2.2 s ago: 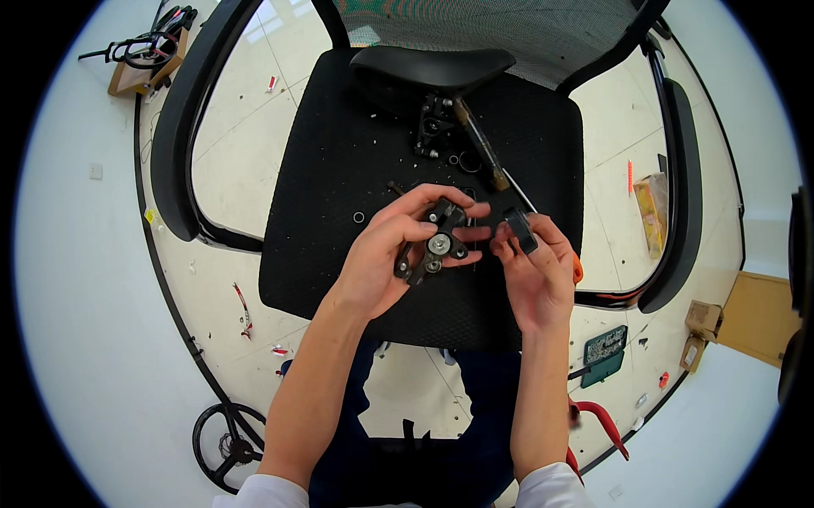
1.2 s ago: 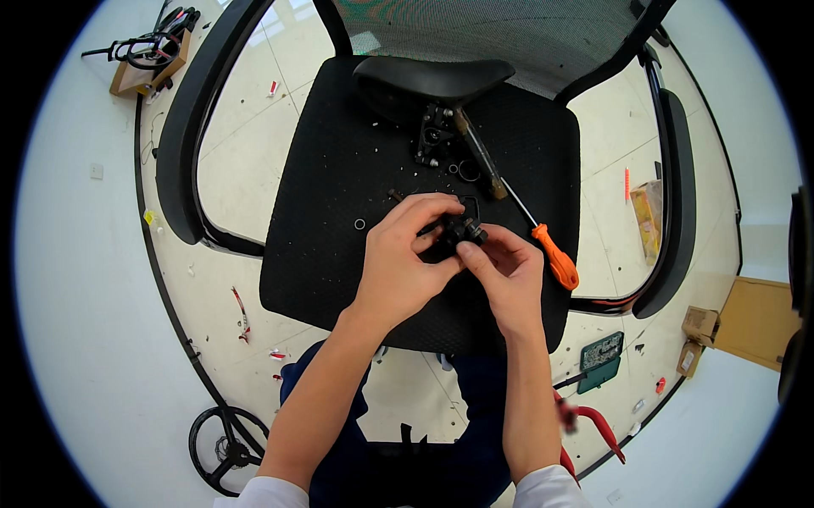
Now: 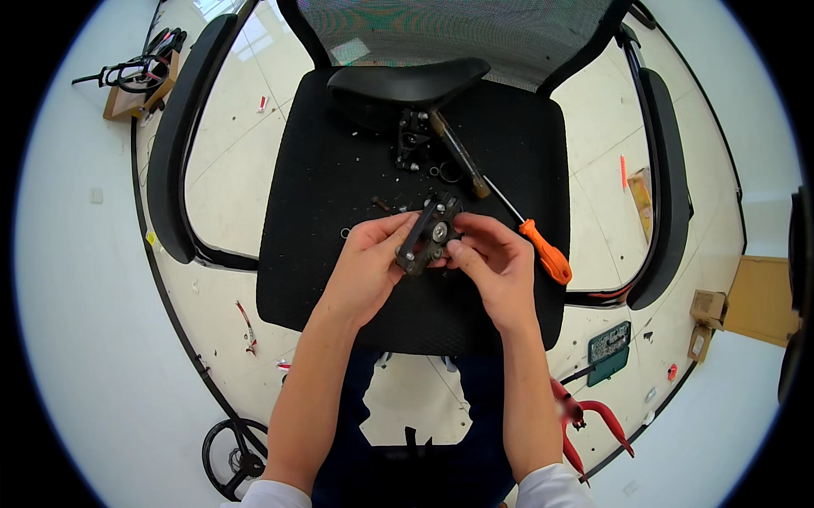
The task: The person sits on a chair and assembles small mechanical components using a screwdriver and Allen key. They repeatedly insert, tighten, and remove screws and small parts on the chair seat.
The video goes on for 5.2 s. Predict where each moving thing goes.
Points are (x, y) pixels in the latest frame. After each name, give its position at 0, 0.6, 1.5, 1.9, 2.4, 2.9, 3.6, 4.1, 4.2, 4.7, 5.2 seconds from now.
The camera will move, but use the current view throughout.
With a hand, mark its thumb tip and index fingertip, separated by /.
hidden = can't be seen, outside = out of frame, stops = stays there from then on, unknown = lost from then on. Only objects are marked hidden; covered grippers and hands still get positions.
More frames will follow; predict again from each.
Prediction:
black brake caliper body with silver disc: (429, 235) (435, 225) (320, 227) (308, 262) (289, 325) (321, 310) (373, 226) (368, 221) (355, 217) (289, 216) (335, 208)
small black caliper lever arm: hidden hidden hidden hidden hidden hidden hidden (451, 226) (460, 225) (514, 207) (485, 208)
long black Allen key: hidden hidden hidden (355, 205) (355, 205) (360, 275) (422, 296) (420, 265) stops
left hand: (415, 215)/(441, 217) (419, 219)/(432, 210) (313, 240)/(308, 228) (417, 332)/(406, 305) (278, 368)/(278, 334) (321, 357)/(319, 327) (357, 229)/(355, 221) (361, 219)/(354, 224) (352, 216)/(348, 218) (278, 203)/(295, 203) (321, 201)/(333, 197)
right hand: (452, 246)/(452, 220) (452, 244)/(460, 219) (471, 271)/(472, 265) (422, 326)/(424, 313) (380, 241)/(382, 221) (371, 279)/(377, 275) (477, 295)/(483, 290) (452, 236)/(458, 224) (464, 232)/(471, 221) (516, 214)/(517, 201) (490, 213)/(492, 192)

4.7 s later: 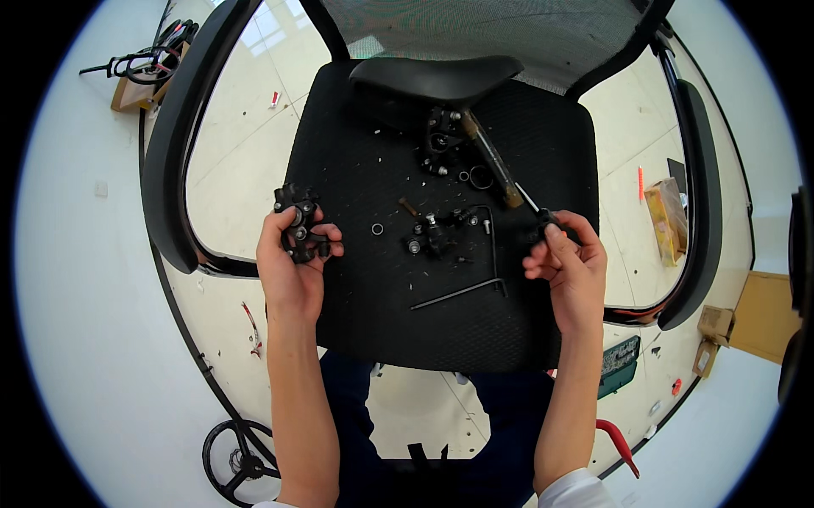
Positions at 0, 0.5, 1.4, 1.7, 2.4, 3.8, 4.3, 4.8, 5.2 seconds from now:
black brake caliper body with silver disc: (300, 225) (353, 218) (369, 218) (372, 219) (410, 218) (396, 219) (417, 217) stops
small black caliper lever arm: (546, 224) (517, 226) (506, 217) (503, 220) (423, 229) (466, 262) (432, 233) stops
left hand: (288, 210)/(307, 210) (338, 209)/(350, 206) (363, 214)/(376, 203) (365, 215)/(377, 202) (408, 228)/(410, 202) (375, 214)/(381, 203) (407, 227)/(406, 210) (413, 225)/(402, 210) (418, 233)/(404, 212)
right hand: (547, 232)/(548, 217) (523, 231)/(526, 208) (511, 224)/(514, 201) (506, 228)/(509, 206) (426, 243)/(436, 220) (467, 277)/(476, 244) (429, 251)/(443, 213) (420, 251)/(437, 210) (422, 257)/(436, 212)

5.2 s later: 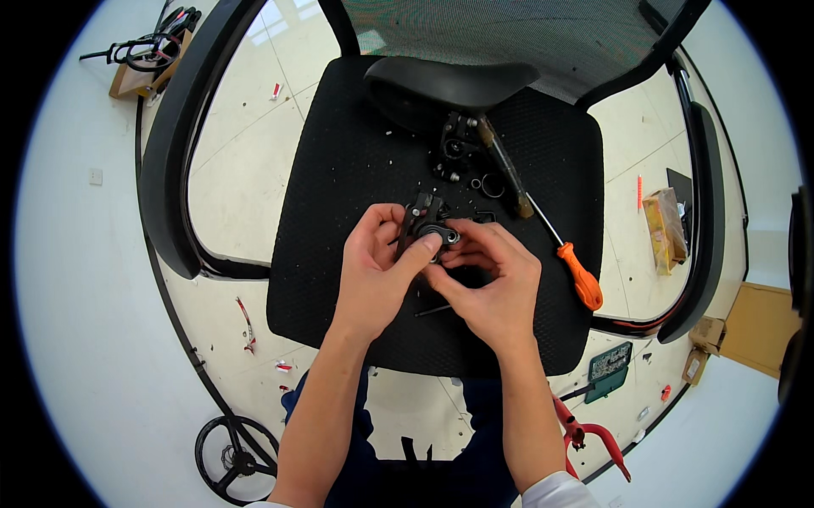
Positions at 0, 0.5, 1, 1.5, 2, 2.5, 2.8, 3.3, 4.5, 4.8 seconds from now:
black brake caliper body with silver disc: (425, 224) (428, 230) (421, 219) (377, 209) (373, 221) (375, 221) (379, 221) (396, 222) (405, 220) (405, 220)
small black caliper lever arm: (440, 236) (439, 246) (438, 235) (390, 207) (379, 206) (388, 208) (393, 212) (410, 218) (427, 224) (429, 226)
small dark screw: hidden hidden hidden hidden (491, 244) (504, 225) (486, 237) (436, 245) hidden hidden
left hand: (431, 240)/(416, 219) (448, 267)/(414, 228) (432, 248)/(411, 212) (387, 209)/(377, 195) (365, 205)/(384, 204) (379, 207)/(377, 206) (386, 211)/(379, 207) (411, 221)/(393, 213) (422, 228)/(401, 218) (407, 225)/(400, 218)
right hand: (432, 265)/(448, 220) (434, 265)/(459, 223) (426, 262)/(453, 216) (508, 241)/(512, 224) (492, 253)/(495, 243) (512, 230)/(514, 212) (487, 246)/(493, 227) (441, 257)/(442, 237) (424, 253)/(437, 250) (423, 248)/(440, 246)

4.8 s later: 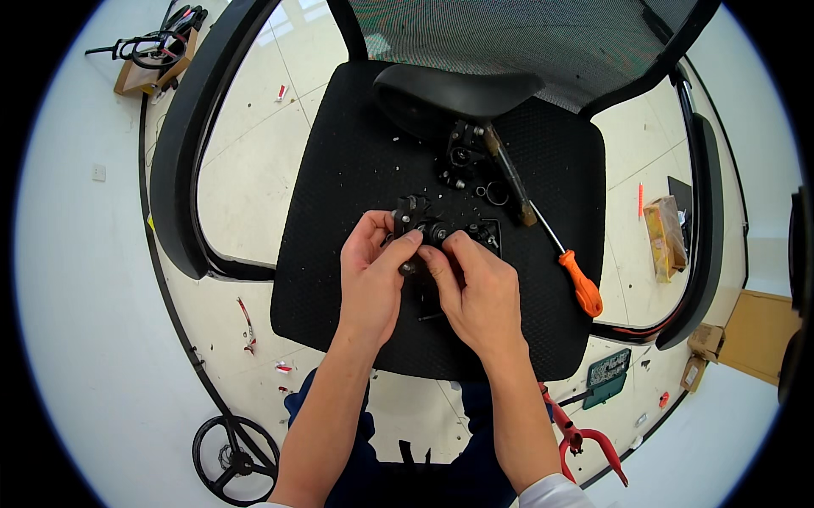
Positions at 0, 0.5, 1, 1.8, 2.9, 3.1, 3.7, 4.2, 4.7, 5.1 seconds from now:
black brake caliper body with silver disc: (412, 226) (395, 222) (407, 209) (407, 209) (409, 210) (405, 210) (402, 228) (421, 249) (419, 245) (422, 242)
small black caliper lever arm: (435, 232) (438, 231) (460, 246) (462, 246) (474, 239) (480, 232) (454, 242) (441, 252) (437, 249) (440, 245)
left hand: (414, 231)/(407, 224) (402, 230)/(388, 223) (451, 265)/(453, 221) (464, 270)/(458, 238) (421, 224)/(391, 189) (417, 217)/(390, 193) (385, 194)/(433, 199) (420, 217)/(448, 232) (420, 230)/(442, 227) (420, 226)/(448, 224)
right hand: (429, 254)/(445, 252) (441, 248)/(448, 255) (486, 233)/(477, 263) (479, 243)/(472, 258) (471, 245)/(474, 220) (471, 247)/(477, 217) (457, 259)/(462, 223) (454, 264)/(443, 236) (448, 264)/(439, 233) (452, 259)/(449, 241)

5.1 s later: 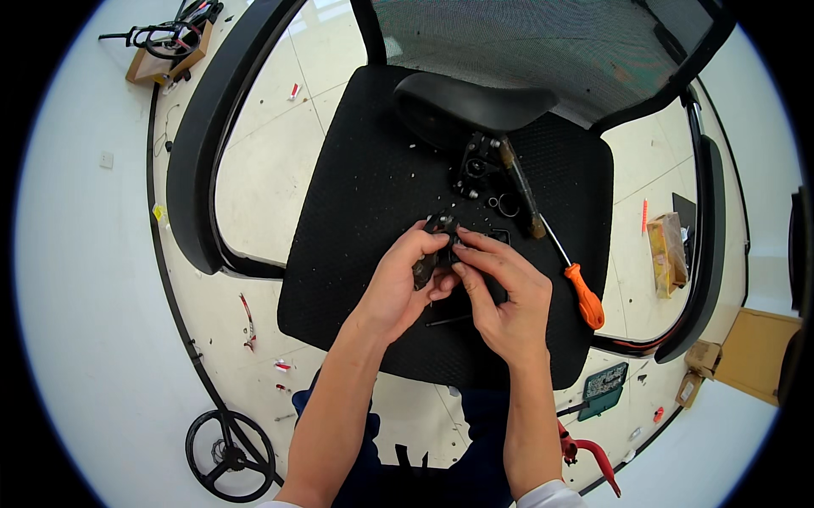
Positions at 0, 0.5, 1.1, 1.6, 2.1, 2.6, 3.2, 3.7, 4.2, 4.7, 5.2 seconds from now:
black brake caliper body with silver disc: (434, 249) (437, 245) (437, 256) (441, 248) (442, 243) (439, 232) (442, 228) (416, 224) (406, 231) (425, 245) (416, 240)
small black caliper lever arm: (452, 253) (453, 256) (455, 259) (460, 250) (461, 247) hidden hidden (438, 240) (425, 235) (440, 260) (431, 255)
orange-handled screwdriver: (572, 273) (572, 273) (572, 273) (572, 273) (572, 273) (572, 273) (572, 273) (572, 273) (573, 298) (516, 339) (550, 254)
left hand: (433, 234)/(460, 233) (439, 243)/(458, 235) (442, 247)/(470, 241) (444, 231)/(467, 225) (446, 226)/(464, 215) (452, 233)/(455, 212) (458, 232)/(454, 212) (430, 221)/(431, 205) (414, 219)/(420, 207) (438, 243)/(447, 226) (433, 235)/(431, 228)
right hand: (462, 267)/(461, 250) (459, 270)/(461, 253) (465, 277)/(462, 254) (468, 272)/(467, 250) (472, 268)/(474, 253) (459, 263)/(469, 264) (472, 257)/(473, 262) (548, 243)/(537, 253) (582, 298)/(566, 281) (517, 351)/(512, 328) (530, 278)/(541, 273)

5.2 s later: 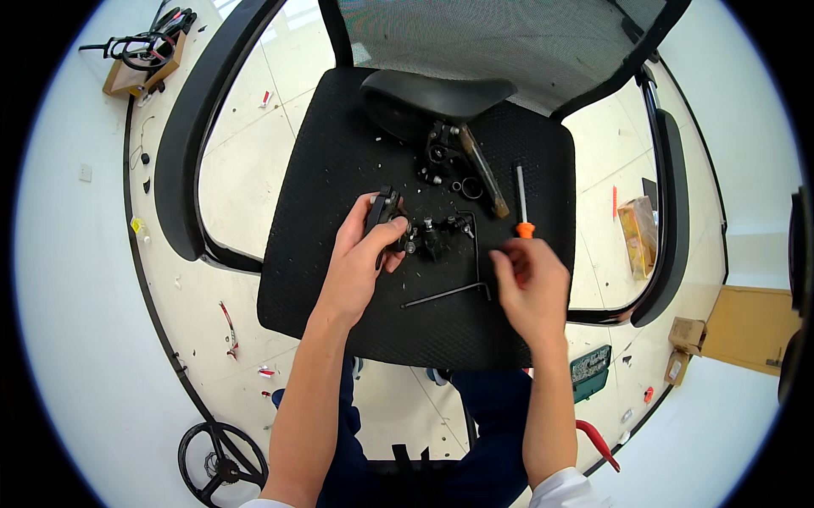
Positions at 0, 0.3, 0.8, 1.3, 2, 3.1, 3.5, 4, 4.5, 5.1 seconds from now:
black brake caliper body with silver disc: (385, 224) (382, 226) (376, 225) (434, 249) (433, 267) (433, 244) (447, 245) (457, 248) (446, 239) (407, 233)
small black caliper lever arm: (401, 236) (397, 238) (391, 235) (448, 256) (446, 257) (452, 251) (464, 253) (475, 255) (461, 241) (424, 237)
long black Allen key: (446, 293) (446, 293) (471, 279) (496, 264) (459, 250) (490, 274) (496, 274) (504, 280) (496, 254) (490, 288)
left hand: (401, 216)/(399, 211) (394, 217)/(396, 210) (386, 219)/(395, 207) (445, 239)/(453, 229) (425, 241)/(451, 239) (448, 245)/(444, 224) (464, 252)/(459, 223) (477, 261)/(472, 230) (454, 236)/(462, 221) (421, 228)/(427, 221)
right hand: (500, 256)/(510, 252) (478, 248)/(487, 239) (441, 286)/(442, 279) (584, 216)/(559, 266) (562, 224)/(531, 260) (540, 199)/(535, 238) (528, 206)/(530, 241) (529, 203)/(535, 241) (564, 194)/(543, 223) (508, 293)/(512, 285)

